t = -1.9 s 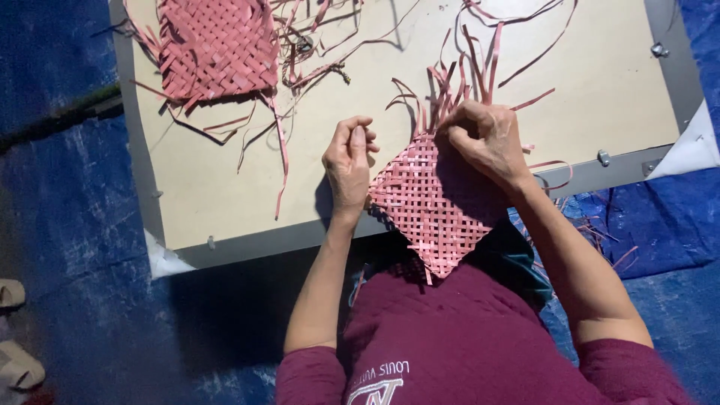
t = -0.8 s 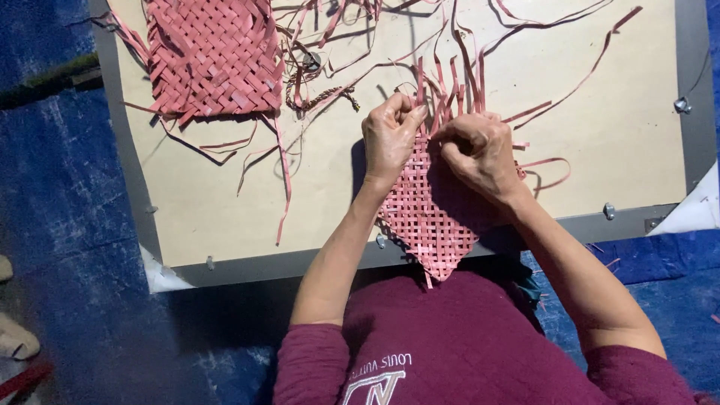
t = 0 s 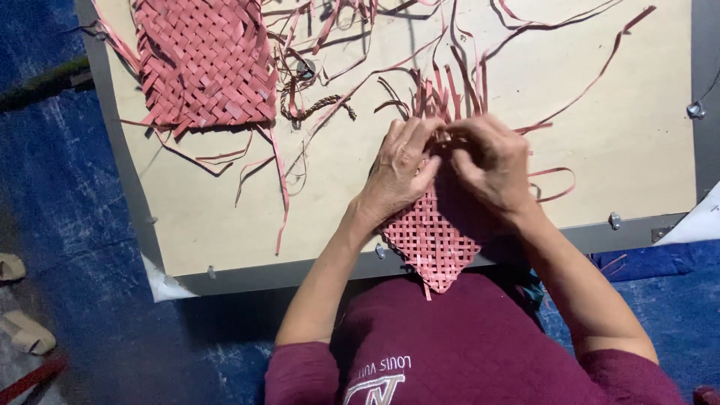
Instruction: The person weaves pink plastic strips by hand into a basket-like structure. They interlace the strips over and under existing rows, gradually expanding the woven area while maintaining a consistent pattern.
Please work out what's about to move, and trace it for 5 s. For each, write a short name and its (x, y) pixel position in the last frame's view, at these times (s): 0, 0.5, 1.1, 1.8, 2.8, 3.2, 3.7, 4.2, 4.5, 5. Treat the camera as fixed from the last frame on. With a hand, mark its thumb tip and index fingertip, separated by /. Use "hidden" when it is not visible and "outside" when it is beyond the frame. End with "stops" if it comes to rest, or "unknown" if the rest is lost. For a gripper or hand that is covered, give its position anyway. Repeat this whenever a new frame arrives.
long loose pink strip: (602, 70) (602, 70) (602, 70) (602, 70) (602, 70) (602, 70) (602, 70) (583, 71) (568, 82) (568, 82)
left hand: (435, 157)/(447, 130) (431, 141)/(439, 143) (422, 137)/(431, 135) (423, 136)/(434, 136) (434, 137)/(438, 130) (431, 140)/(426, 108) (437, 139)/(431, 134) (434, 139)/(431, 134) (441, 141)/(432, 136) (442, 161)/(436, 152)
right hand: (460, 146)/(449, 133) (580, 144)/(585, 121) (467, 113)/(456, 111) (472, 124)/(460, 117) (462, 159)/(463, 164) (470, 138)/(466, 132) (465, 131)/(469, 117) (456, 146)/(469, 141) (464, 140)/(476, 140) (459, 143)/(474, 143)

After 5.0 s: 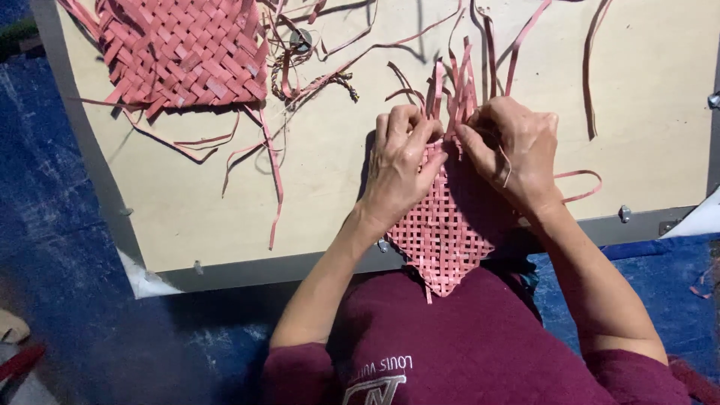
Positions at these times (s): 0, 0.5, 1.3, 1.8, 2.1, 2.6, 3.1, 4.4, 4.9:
left hand: (441, 150)/(436, 140) (439, 155)/(437, 145) (441, 129)/(433, 127) (452, 151)/(450, 143) (445, 137)/(452, 133) (450, 136)/(453, 137) (445, 136)/(454, 140) (448, 137)/(452, 131) (458, 135)/(459, 135)
right hand: (461, 130)/(477, 129) (455, 151)/(468, 154) (457, 148)/(473, 156) (492, 145)/(490, 131) (496, 126)/(534, 54) (469, 144)/(478, 114) (475, 135)/(481, 130) (459, 144)/(466, 130) (490, 122)/(520, 98)

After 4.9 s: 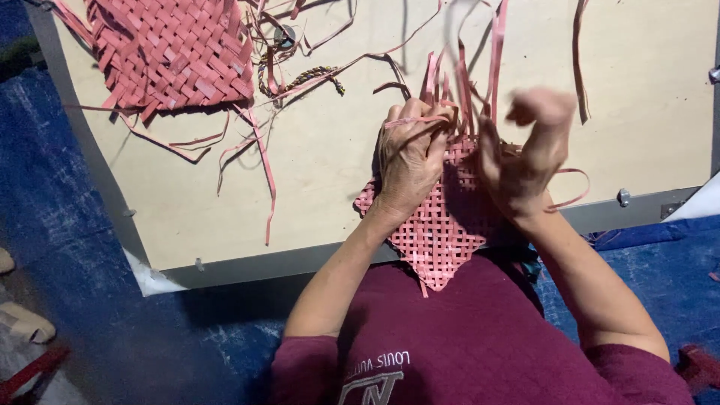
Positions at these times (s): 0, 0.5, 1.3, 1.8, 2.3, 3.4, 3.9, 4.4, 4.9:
left hand: (449, 126)/(450, 126) (445, 129)/(446, 122) (442, 124)/(450, 113) (444, 125)/(449, 114) (442, 138)/(454, 106) (453, 153)/(447, 135) (464, 161)/(448, 138) (453, 130)/(446, 133) (453, 124)/(445, 123)
right hand: (479, 111)/(508, 85) (459, 137)/(459, 128) (463, 117)/(464, 117) (463, 123)/(466, 123) (464, 141)/(462, 131) (468, 141)/(466, 134) (475, 149)/(468, 141) (480, 143)/(469, 139) (496, 140)/(484, 132)

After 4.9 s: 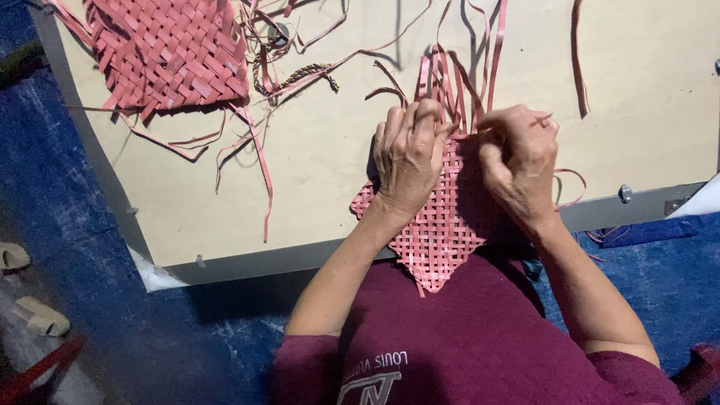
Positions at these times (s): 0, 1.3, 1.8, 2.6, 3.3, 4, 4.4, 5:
small pink woven piece with loose strip ends: (438, 208) (443, 209) (442, 209) (456, 213) (450, 214) stops
left hand: (444, 125)/(436, 124) (456, 132)/(459, 135) (455, 135)/(470, 123) (459, 135)/(465, 137) (462, 138)/(469, 138) (457, 138)/(469, 126) (459, 139)/(470, 128) (458, 140)/(466, 133)
right hand: (488, 141)/(476, 133) (459, 131)/(475, 96) (469, 120)/(487, 97) (469, 130)/(483, 123) (478, 129)/(492, 122) (483, 128)/(483, 125) (472, 122)/(489, 109) (480, 126)/(485, 112)

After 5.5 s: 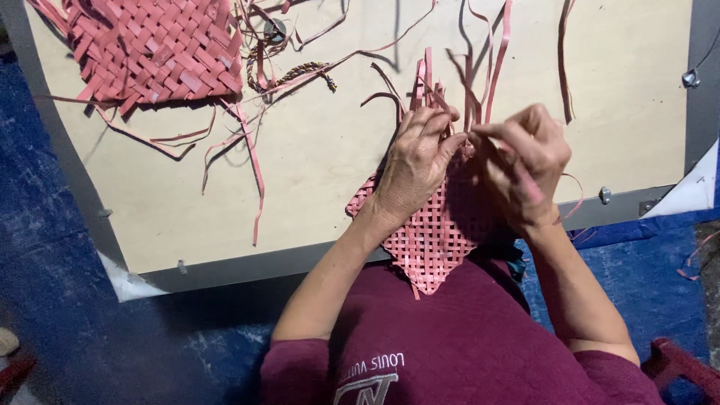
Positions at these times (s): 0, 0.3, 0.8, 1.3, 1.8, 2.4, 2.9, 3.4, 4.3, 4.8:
left hand: (462, 131)/(456, 128) (467, 149)/(465, 119) (458, 140)/(463, 114) (446, 143)/(449, 137) (448, 133)/(459, 125) (431, 143)/(451, 120) (447, 142)/(461, 120) (463, 134)/(459, 121) (426, 168)/(428, 141) (406, 181)/(411, 166)
right hand: (475, 134)/(482, 134) (469, 163)/(472, 159) (461, 173)/(462, 165) (482, 136)/(482, 132) (467, 135)/(490, 139) (466, 112)/(498, 101) (475, 129)/(493, 124) (476, 153)/(468, 145) (467, 156)/(478, 136) (465, 161)/(479, 140)

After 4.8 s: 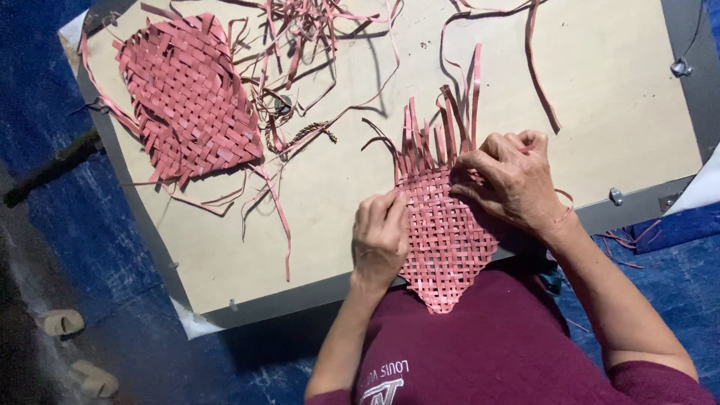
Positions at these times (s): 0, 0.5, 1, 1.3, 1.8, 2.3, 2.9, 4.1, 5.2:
left hand: (403, 209)/(405, 195) (441, 192)/(462, 178) (452, 178)/(460, 161) (456, 163)/(457, 164) (451, 164)/(450, 167) (450, 163)/(452, 161) (443, 160)/(451, 147) (448, 152)/(455, 147) (448, 155)/(455, 130)
right hand: (451, 184)/(458, 164) (460, 183)/(464, 165) (484, 178)/(483, 154) (510, 154)/(504, 131) (470, 147)/(467, 149) (462, 136)/(479, 107) (455, 142)/(469, 102) (451, 157)/(455, 149) (459, 174)/(462, 176)

